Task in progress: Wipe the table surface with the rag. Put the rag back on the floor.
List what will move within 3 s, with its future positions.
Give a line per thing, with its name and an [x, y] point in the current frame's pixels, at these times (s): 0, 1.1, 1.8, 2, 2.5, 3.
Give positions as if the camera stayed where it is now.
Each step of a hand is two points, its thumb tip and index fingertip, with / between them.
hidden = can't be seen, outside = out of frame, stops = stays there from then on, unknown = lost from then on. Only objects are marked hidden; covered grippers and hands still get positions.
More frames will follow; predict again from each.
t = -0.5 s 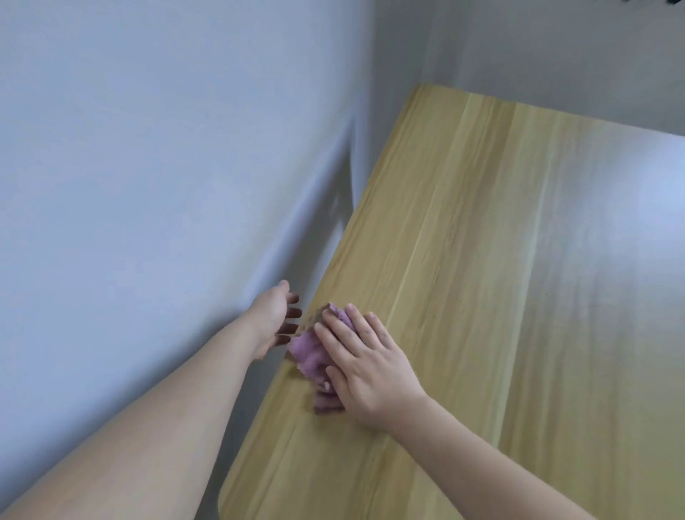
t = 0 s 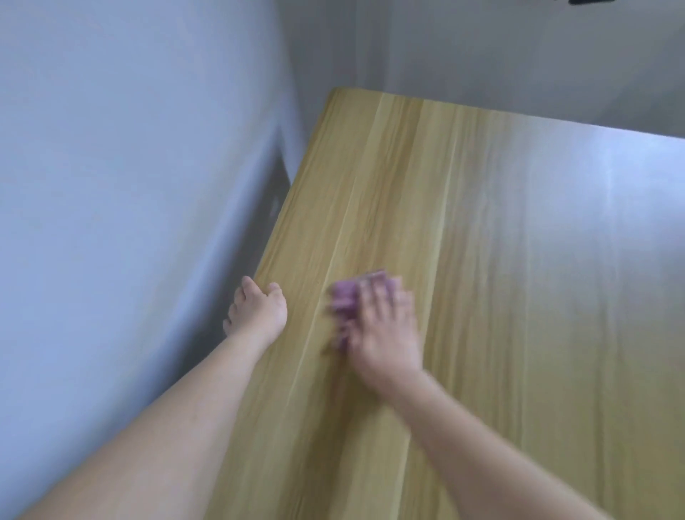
purple rag: [356, 303] [531, 459] outside outside hidden hidden
left hand: [269, 282]/[241, 277] [433, 366]/[411, 332] outside outside unknown
right hand: [352, 317]/[368, 280] [517, 437]/[525, 442] outside outside unknown

